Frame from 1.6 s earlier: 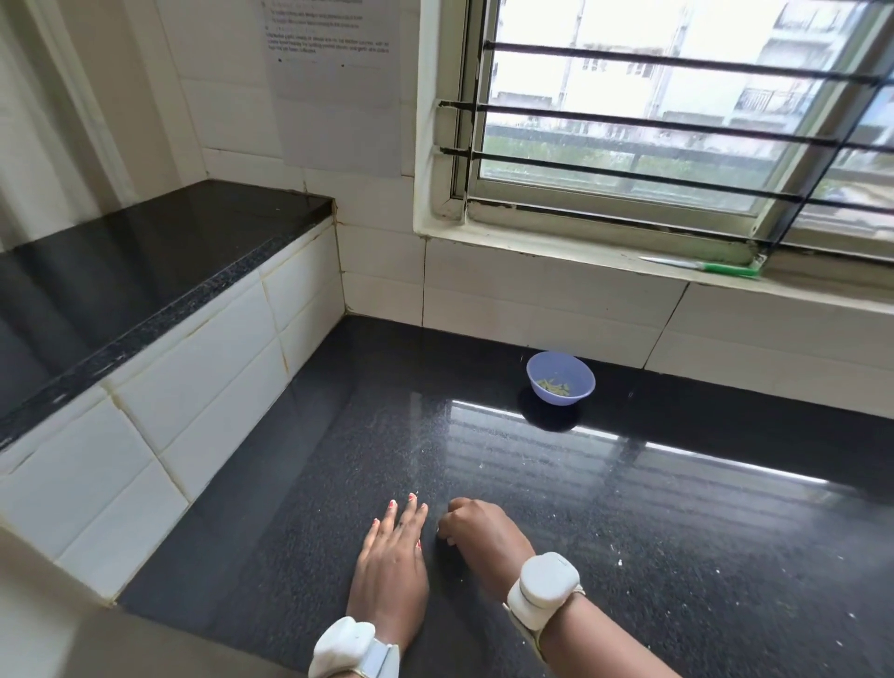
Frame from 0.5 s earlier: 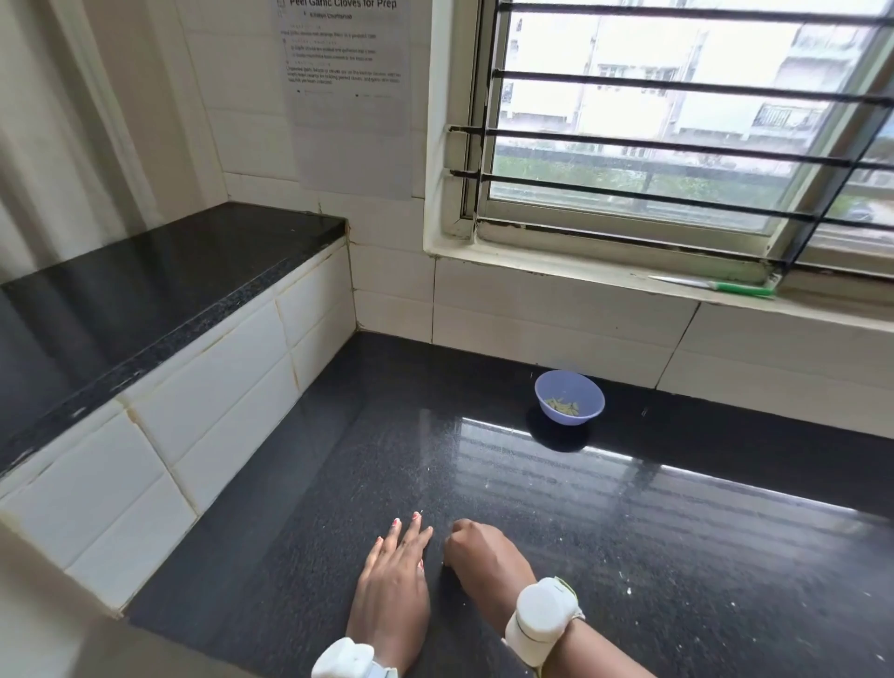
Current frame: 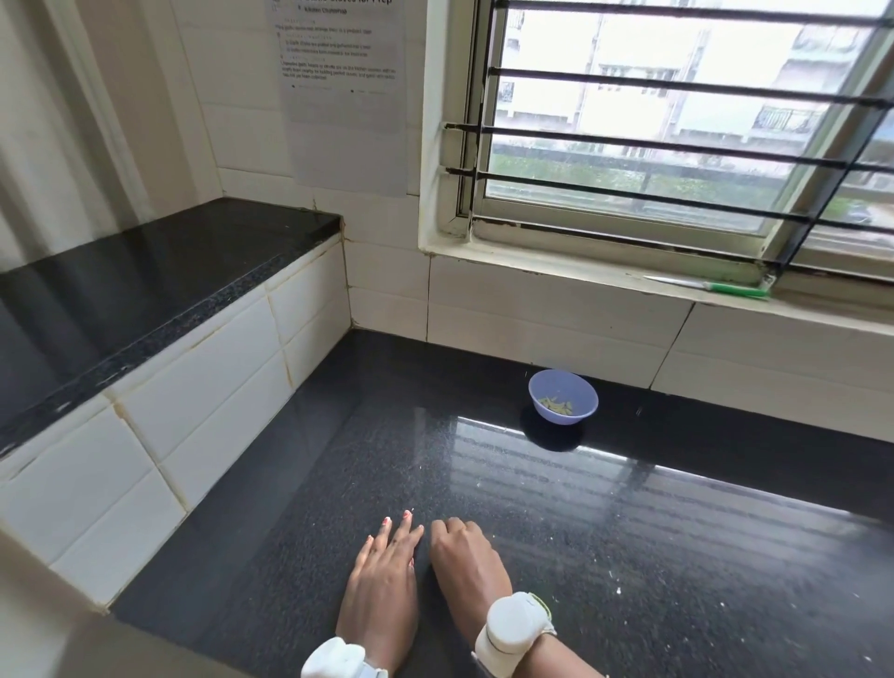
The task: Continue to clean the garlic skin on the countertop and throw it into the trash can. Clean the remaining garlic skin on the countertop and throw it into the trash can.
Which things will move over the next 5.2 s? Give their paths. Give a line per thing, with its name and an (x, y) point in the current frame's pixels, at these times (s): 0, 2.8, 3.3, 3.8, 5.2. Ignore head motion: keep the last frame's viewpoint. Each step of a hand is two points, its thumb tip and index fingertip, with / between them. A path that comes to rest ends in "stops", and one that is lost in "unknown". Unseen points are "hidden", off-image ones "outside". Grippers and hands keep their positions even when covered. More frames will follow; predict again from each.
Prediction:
left hand: (409, 573)/(425, 538) outside unknown

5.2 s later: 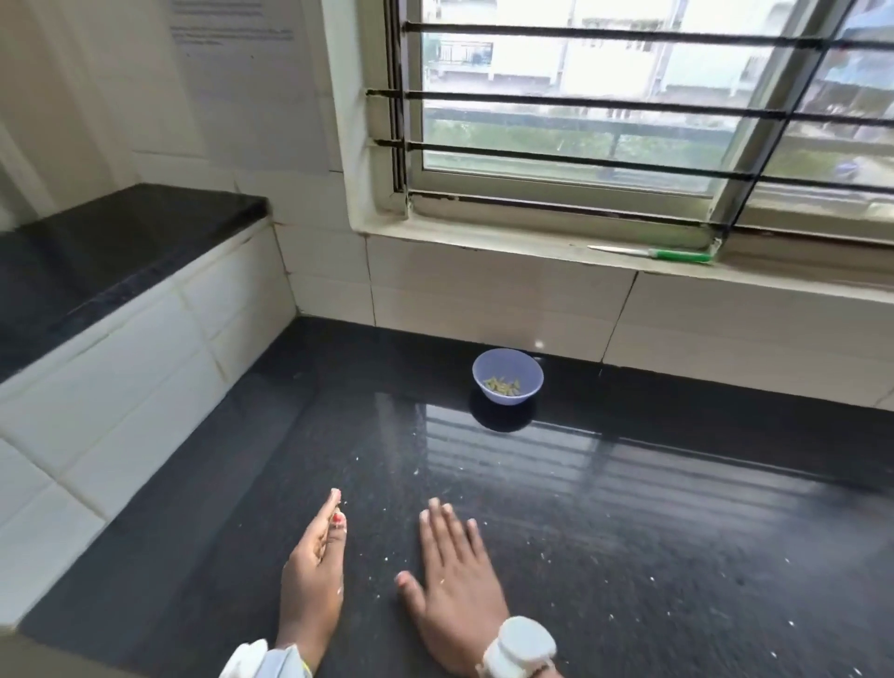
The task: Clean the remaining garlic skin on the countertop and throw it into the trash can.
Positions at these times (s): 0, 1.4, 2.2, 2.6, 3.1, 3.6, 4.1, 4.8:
left hand: (344, 520)/(343, 491) (301, 517)/(298, 477) (372, 516)/(379, 473) (350, 527)/(356, 487) (350, 530)/(359, 527) (318, 525)/(329, 508) (328, 527)/(336, 520) (316, 519)/(335, 514)
right hand: (407, 570)/(428, 550) (340, 475)/(353, 437) (394, 572)/(412, 545) (454, 486)/(479, 455) (500, 460)/(533, 432) (422, 551)/(417, 509) (344, 603)/(367, 565) (379, 588)/(399, 558)

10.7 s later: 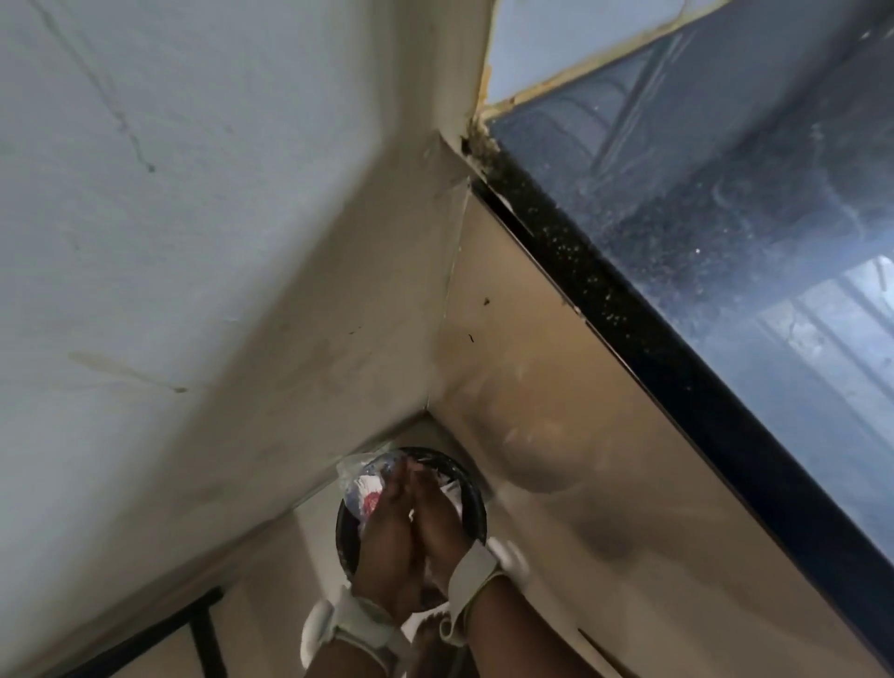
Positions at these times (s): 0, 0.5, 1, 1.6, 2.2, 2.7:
right hand: (405, 476)/(396, 467) (386, 543)/(369, 537) unknown

